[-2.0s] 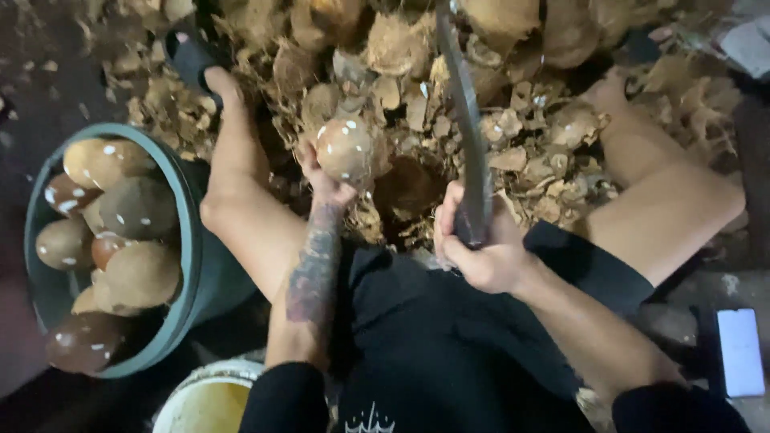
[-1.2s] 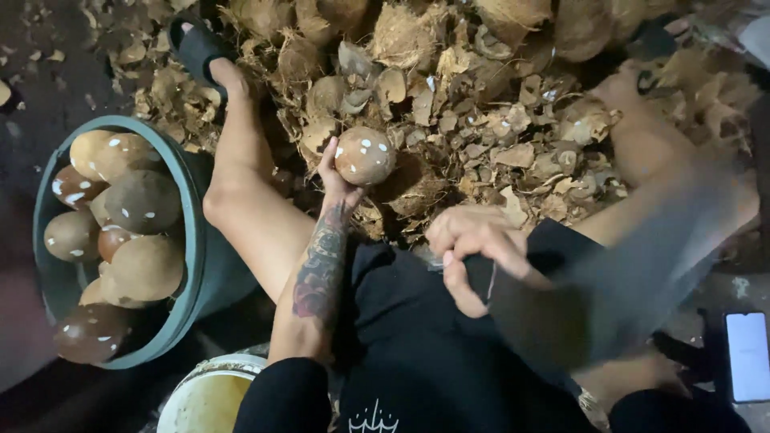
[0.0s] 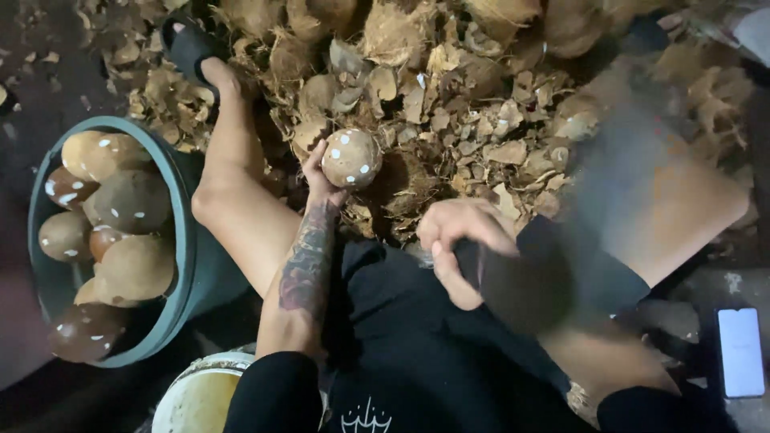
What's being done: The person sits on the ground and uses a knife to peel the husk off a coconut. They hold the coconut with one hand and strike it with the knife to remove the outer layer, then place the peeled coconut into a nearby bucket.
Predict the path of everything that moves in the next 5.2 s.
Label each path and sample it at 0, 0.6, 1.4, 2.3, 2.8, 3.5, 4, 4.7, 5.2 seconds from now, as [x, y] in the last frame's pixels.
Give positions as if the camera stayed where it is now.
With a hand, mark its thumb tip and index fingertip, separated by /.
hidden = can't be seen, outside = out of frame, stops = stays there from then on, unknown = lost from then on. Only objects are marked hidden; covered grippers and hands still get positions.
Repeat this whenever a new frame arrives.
brown coconut with white patches: [351, 159] [348, 154] [335, 134] [346, 143] [356, 148] [357, 163] [373, 161] [378, 163] [368, 154]
large dark-bladed knife: [565, 253] [401, 191] [436, 139] [393, 182] [389, 194] [413, 168] [403, 181] [407, 173] [445, 156]
left hand: [322, 137]/[345, 135] [314, 138]/[344, 127] [294, 137]/[320, 121] [309, 131]/[345, 128] [325, 129]/[357, 131] [318, 132]/[357, 125] [353, 138]/[372, 141] [359, 139]/[378, 143] [330, 135]/[369, 131]
right hand: [421, 241]/[435, 246] [389, 230]/[396, 229] [421, 206]/[424, 209] [407, 223]/[409, 206] [414, 224]/[411, 199] [407, 206]/[416, 182] [394, 203]/[413, 197] [394, 190]/[417, 189] [429, 157]/[442, 177]

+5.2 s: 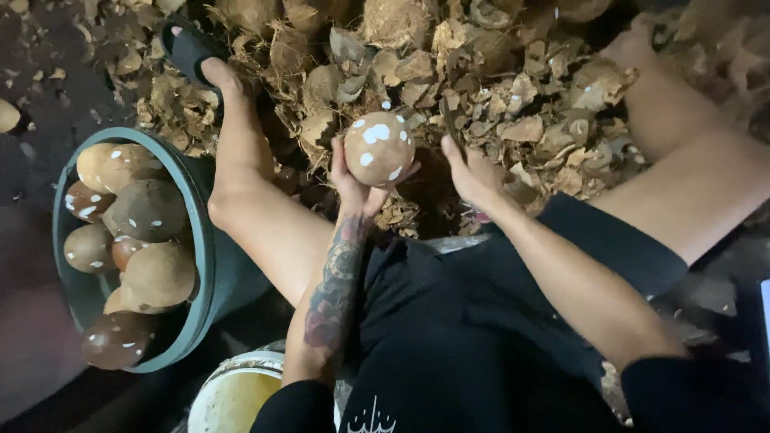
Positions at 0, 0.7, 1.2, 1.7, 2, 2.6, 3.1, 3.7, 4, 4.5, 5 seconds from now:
brown coconut with white patches: [379, 149] [383, 157] [384, 156] [391, 157] [391, 158] [380, 153] [388, 166] [380, 158] [380, 153] [382, 160] [379, 161]
large dark-bladed knife: [458, 144] [419, 175] [420, 158] [414, 210] [418, 184] [413, 178] [420, 184] [424, 158] [415, 212] [417, 183] [420, 158]
left hand: [339, 133]/[378, 125] [360, 135]/[384, 135] [359, 137]/[383, 134] [370, 138]/[391, 139] [371, 135]/[393, 137] [349, 134]/[380, 128] [361, 141]/[384, 139] [351, 136]/[381, 135] [345, 133]/[378, 130] [354, 136]/[379, 132] [360, 147]/[376, 124]
right hand: [442, 147]/[456, 165] [422, 207]/[432, 179] [415, 181]/[432, 188] [408, 233]/[431, 205] [416, 210]/[433, 195] [417, 200]/[428, 184] [423, 201]/[434, 191] [415, 175]/[437, 192] [408, 229]/[428, 197] [420, 199]/[431, 185] [419, 183]/[440, 188]

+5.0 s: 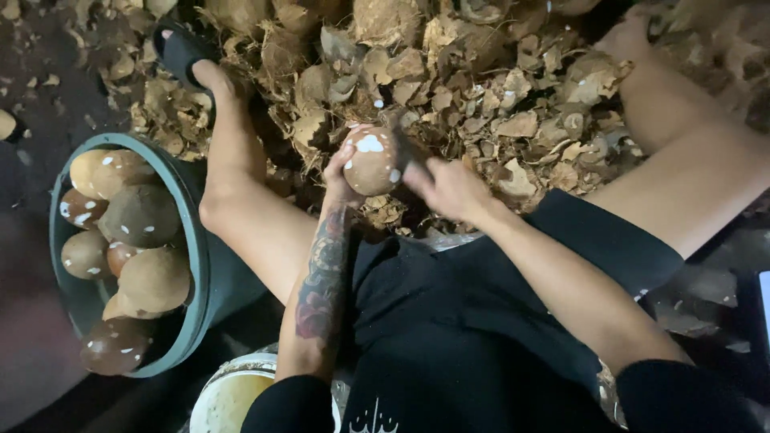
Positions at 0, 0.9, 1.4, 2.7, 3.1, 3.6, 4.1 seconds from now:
brown coconut with white patches: [372, 160] [376, 155] [389, 160] [370, 158] [378, 156] [296, 141] [78, 211]
large dark-bladed knife: [413, 156] [412, 187] [451, 121] [464, 114] [470, 121] hidden hidden
left hand: [351, 147]/[368, 122] [345, 135]/[369, 131] [350, 140]/[383, 138] [328, 131]/[381, 125] [338, 137]/[372, 131] [251, 151]/[253, 119] [70, 275]/[58, 268]
right hand: [412, 181]/[434, 186] [410, 204]/[426, 180] [433, 149]/[450, 138] [442, 131]/[465, 130] [464, 142]/[486, 131] [285, 143]/[283, 97] [89, 223]/[102, 219]

